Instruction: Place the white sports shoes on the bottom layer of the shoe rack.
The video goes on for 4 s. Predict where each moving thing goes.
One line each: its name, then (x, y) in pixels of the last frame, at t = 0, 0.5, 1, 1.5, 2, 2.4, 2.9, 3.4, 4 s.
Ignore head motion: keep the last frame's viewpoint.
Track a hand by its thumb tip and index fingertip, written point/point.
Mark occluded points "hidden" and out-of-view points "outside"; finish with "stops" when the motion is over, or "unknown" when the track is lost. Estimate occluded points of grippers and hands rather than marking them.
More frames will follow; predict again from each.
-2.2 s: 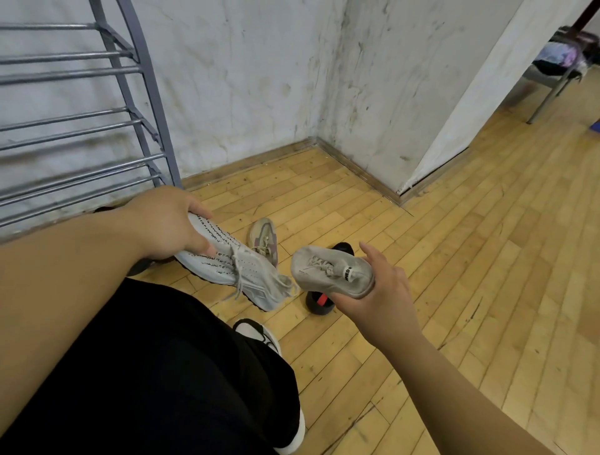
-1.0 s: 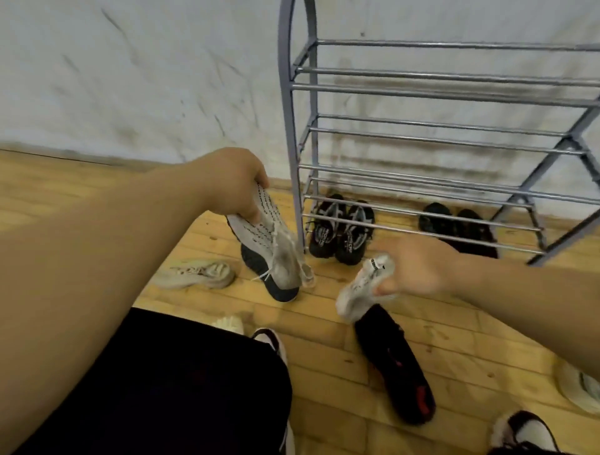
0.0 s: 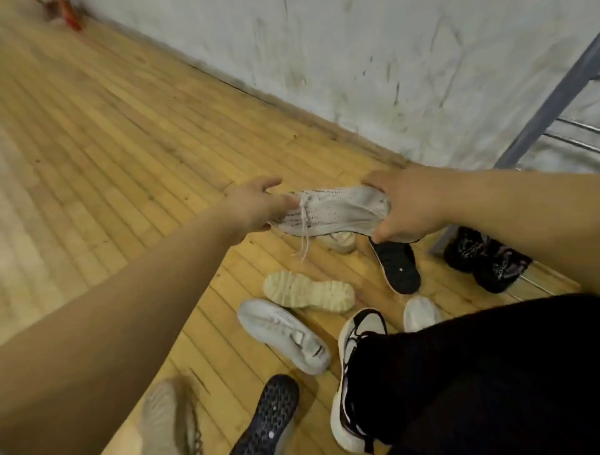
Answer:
white knit sports shoe with green heel tab: (330, 212) (340, 275) (322, 289) (323, 272) (509, 82) outside outside outside outside
white knit sports shoe with green heel tab: (268, 417) (268, 417) (268, 417) (271, 379) (558, 7) hidden outside outside outside
left hand: (301, 200)/(283, 182) (290, 316)/(270, 302) (294, 371)/(275, 340) (280, 359)/(268, 315) (393, 142)/(348, 102) outside outside outside outside
right hand: (367, 239)/(361, 173) (355, 295)/(364, 245) (334, 308)/(346, 261) (332, 292)/(347, 238) (534, 120)/outside outside outside outside outside

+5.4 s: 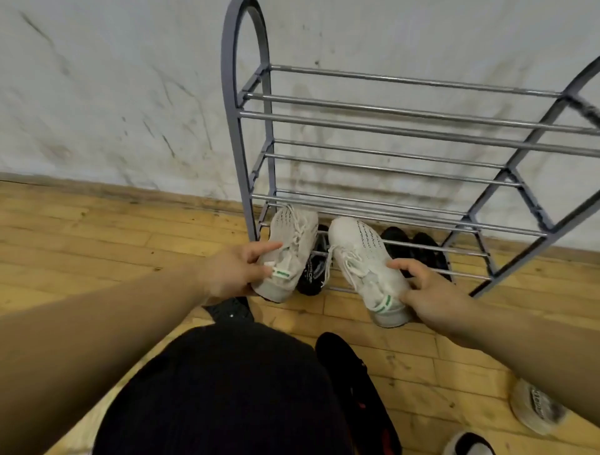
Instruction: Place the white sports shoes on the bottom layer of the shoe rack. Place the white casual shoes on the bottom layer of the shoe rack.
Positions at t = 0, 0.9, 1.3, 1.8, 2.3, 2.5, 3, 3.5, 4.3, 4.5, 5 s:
white knit sports shoe with green heel tab: (369, 269) (335, 210) (305, 210) (289, 221) stops
white knit sports shoe with green heel tab: (288, 251) (283, 213) (281, 214) (281, 209) stops
white casual shoe with black heel lettering: (273, 356) (273, 356) (273, 356) (273, 356) (275, 368) (272, 357) (260, 333) (211, 278) (162, 331) (173, 324) (182, 283)
beige chunky sports shoe: (122, 403) (122, 403) (122, 403) (122, 403) (122, 403) (122, 403) (130, 385) (97, 354) outside stops
left hand: (271, 273)/(283, 245) (286, 247)/(271, 226) (283, 250)/(270, 227) (275, 295)/(265, 257) (254, 375)/(254, 340) (229, 363)/(226, 330) (169, 388)/(163, 348) (76, 305)/(82, 278) outside outside outside/(38, 425)
right hand: (398, 296)/(382, 265) (340, 255)/(356, 222) (300, 254)/(316, 221) (311, 287)/(327, 256) (281, 414)/(285, 352) (276, 392)/(286, 335) (254, 363)/(271, 309) (208, 294)/(195, 237) (164, 353)/(131, 293) (172, 342)/(141, 288) (175, 306)/(164, 239)

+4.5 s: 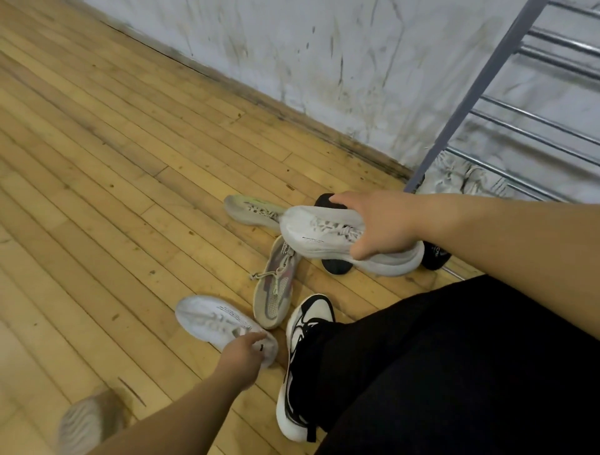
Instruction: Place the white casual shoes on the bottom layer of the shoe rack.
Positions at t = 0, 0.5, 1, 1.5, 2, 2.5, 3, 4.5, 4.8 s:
white casual shoe with black heel lettering: (345, 239) (379, 209) outside outside outside outside outside outside outside
white casual shoe with black heel lettering: (223, 328) (219, 298) (306, 48) outside outside outside outside hidden outside
left hand: (261, 349)/(266, 333) (217, 291)/(225, 267) (395, 77)/(410, 17) outside outside outside outside outside outside
right hand: (351, 254)/(328, 197) (375, 225)/(374, 160) outside outside outside outside outside unknown

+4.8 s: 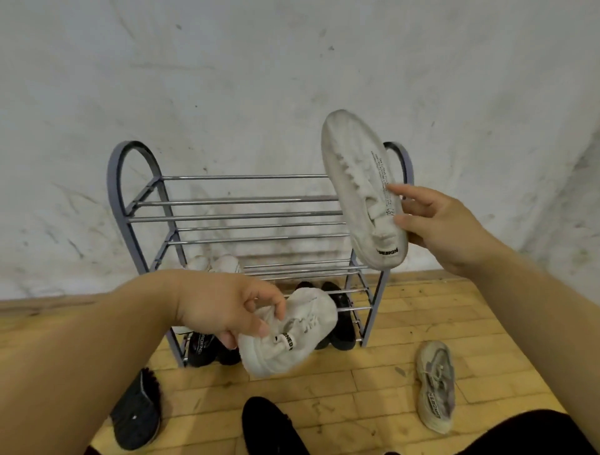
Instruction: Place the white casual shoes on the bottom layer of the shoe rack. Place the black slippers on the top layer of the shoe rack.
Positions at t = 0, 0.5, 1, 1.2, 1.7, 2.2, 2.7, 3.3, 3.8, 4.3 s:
white casual shoe with black heel lettering: (289, 330) (269, 334) (298, 285) (295, 286) (303, 284) (319, 281) (320, 288) stops
white casual shoe with black heel lettering: (364, 188) (356, 332) (336, 289) (339, 291) (342, 280) (346, 276) (350, 283) stops
black shoe with red tabs: (272, 428) (272, 428) (272, 428) (272, 428) (272, 428) (272, 428) (272, 428) (276, 424) (177, 364) (245, 325)
left hand: (270, 332)/(283, 323) (255, 349)/(263, 338) (292, 308)/(297, 293) (303, 312)/(292, 293) (316, 318)/(300, 289) (323, 311)/(316, 284) (267, 391)/(258, 376) (267, 431)/(269, 417) (193, 372)/(206, 342) (247, 343)/(265, 277)
right hand: (395, 219)/(387, 188) (380, 325)/(354, 311) (347, 301)/(345, 280) (333, 292)/(340, 283) (340, 303)/(343, 284) (347, 299)/(349, 287) (326, 411)/(328, 397) (279, 415)/(278, 405) (214, 348)/(212, 335) (318, 272)/(309, 254)

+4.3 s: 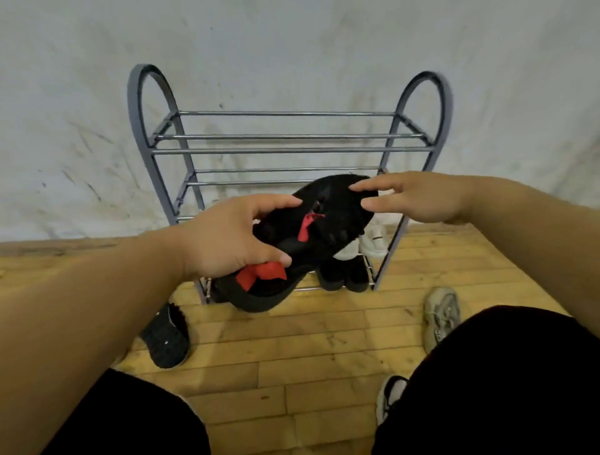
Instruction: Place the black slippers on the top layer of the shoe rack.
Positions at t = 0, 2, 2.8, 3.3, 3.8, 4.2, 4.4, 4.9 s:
black shoe with red tabs: (295, 239) (479, 293) (375, 85) (313, 116) (344, 109) (346, 119) (346, 120) (352, 115)
black shoe with red tabs: hidden (493, 390) (451, 76) (384, 121) (397, 124) (393, 124) stops
left hand: (292, 261)/(306, 201) (498, 292)/(502, 272) (384, 115)/(364, 65) (322, 115)/(294, 94) (348, 102)/(322, 87) (381, 132)/(342, 110) (375, 145)/(343, 111) (370, 138)/(334, 112)
right hand: (360, 198)/(346, 184) (494, 382)/(505, 387) (440, 137)/(482, 75) (383, 138)/(400, 111) (387, 141)/(403, 113) (407, 142)/(422, 108) (405, 143)/(430, 103) (405, 141)/(433, 106)

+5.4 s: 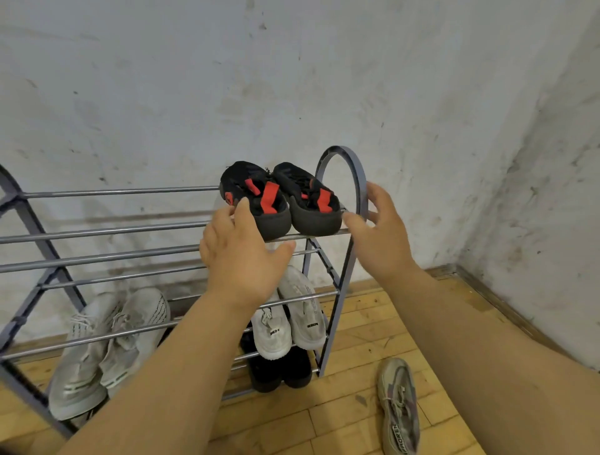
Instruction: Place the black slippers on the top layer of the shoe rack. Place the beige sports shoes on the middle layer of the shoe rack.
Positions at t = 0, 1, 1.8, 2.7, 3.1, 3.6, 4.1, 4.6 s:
beige chunky sports shoe: (399, 406) (396, 401) outside outside outside outside outside (214, 314)
beige chunky sports shoe: hidden hidden hidden outside outside outside outside (53, 428)
left hand: (290, 239)/(241, 198) (300, 415)/(295, 373) outside outside outside outside outside (66, 442)/(87, 343)
right hand: (348, 209)/(368, 181) (381, 431)/(412, 401) outside outside outside outside outside/(72, 379) (226, 318)/(241, 280)

